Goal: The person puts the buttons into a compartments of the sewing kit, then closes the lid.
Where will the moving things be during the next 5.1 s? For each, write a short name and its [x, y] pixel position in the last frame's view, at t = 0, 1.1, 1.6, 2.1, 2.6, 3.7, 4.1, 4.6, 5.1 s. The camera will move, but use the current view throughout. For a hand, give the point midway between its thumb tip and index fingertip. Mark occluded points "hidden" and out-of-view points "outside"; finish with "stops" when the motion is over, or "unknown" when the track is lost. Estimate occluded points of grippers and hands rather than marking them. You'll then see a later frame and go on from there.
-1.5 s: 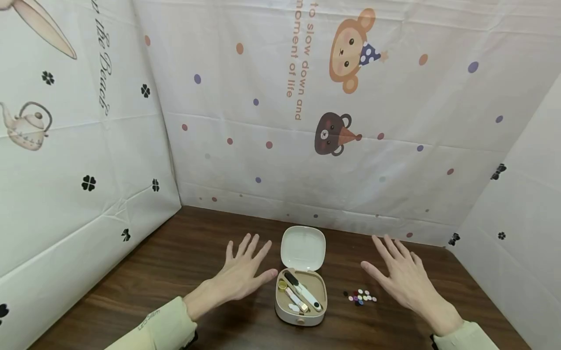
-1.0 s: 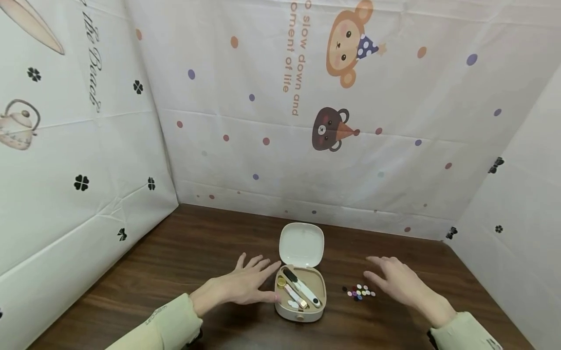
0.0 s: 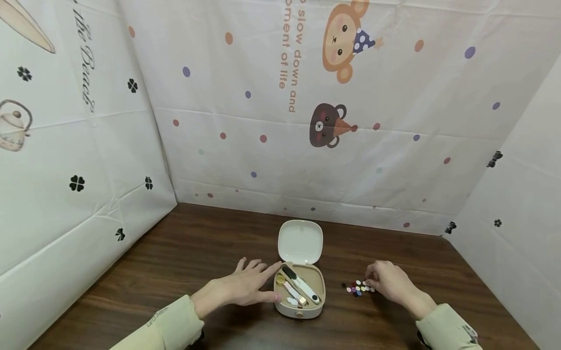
pale peach button: hidden hidden hidden hidden [355, 274] [331, 271] [320, 271] [309, 269] [299, 270]
right hand: [369, 286] [369, 286] [371, 286] [370, 287] [359, 277] [333, 273] [322, 272] [311, 270] [302, 271]

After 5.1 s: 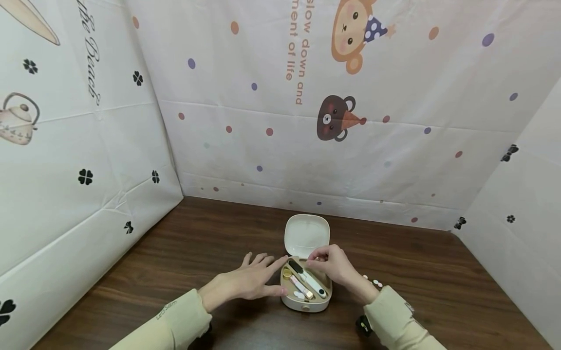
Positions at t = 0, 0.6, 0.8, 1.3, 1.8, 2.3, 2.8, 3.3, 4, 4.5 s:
black button: [351, 280] [351, 280] [351, 280] [351, 280] [351, 280] [351, 280] [351, 280] [350, 279] [348, 279] [340, 272]
right hand: [309, 266] [306, 266] [305, 267] [306, 265] [316, 264] [340, 268] [354, 277] [353, 281] [352, 281] [344, 274]

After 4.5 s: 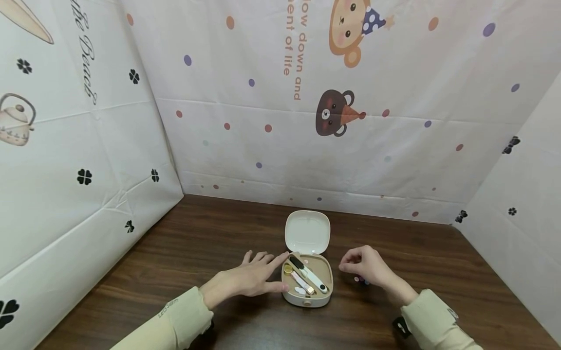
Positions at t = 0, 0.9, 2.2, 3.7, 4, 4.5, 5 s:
black button: [340, 267] [328, 263] [310, 262] stops
right hand: [344, 269] [332, 265] [314, 265] [342, 266] [353, 275] [359, 281] [361, 282]

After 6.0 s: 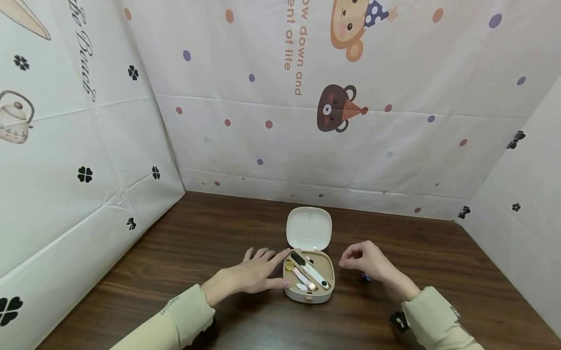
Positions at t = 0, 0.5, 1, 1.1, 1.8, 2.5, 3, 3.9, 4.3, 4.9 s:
light pink button: [340, 263] [329, 260] [319, 258] [317, 257] [311, 257] stops
right hand: [344, 266] [332, 263] [322, 260] [321, 259] [315, 259] [315, 259] [315, 259] [321, 259] [326, 259] [343, 260]

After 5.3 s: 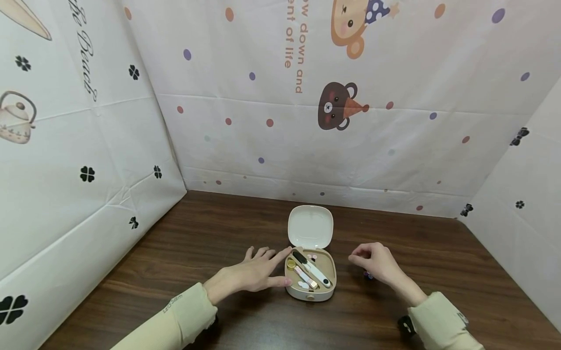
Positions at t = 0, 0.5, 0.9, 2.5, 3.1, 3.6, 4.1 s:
dark red button: hidden [366, 268] [366, 268] [363, 267] [353, 261] [345, 258] [337, 256]
right hand: [353, 261] [363, 265] [370, 269] [368, 270] [356, 263] [348, 261] [340, 258]

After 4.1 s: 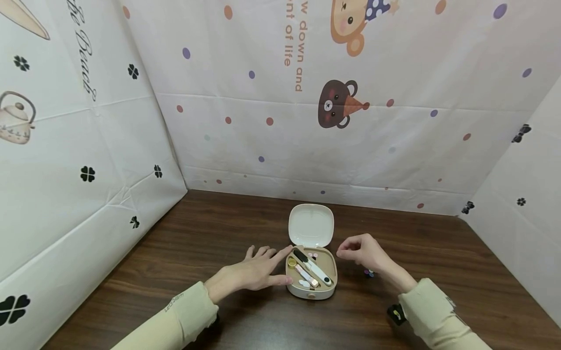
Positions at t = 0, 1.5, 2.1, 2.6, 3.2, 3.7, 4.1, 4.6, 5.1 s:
dark red button: [337, 255] [321, 255] stops
right hand: [341, 257] [324, 257] [324, 258] [322, 256] [350, 261] [366, 272] [368, 277] stops

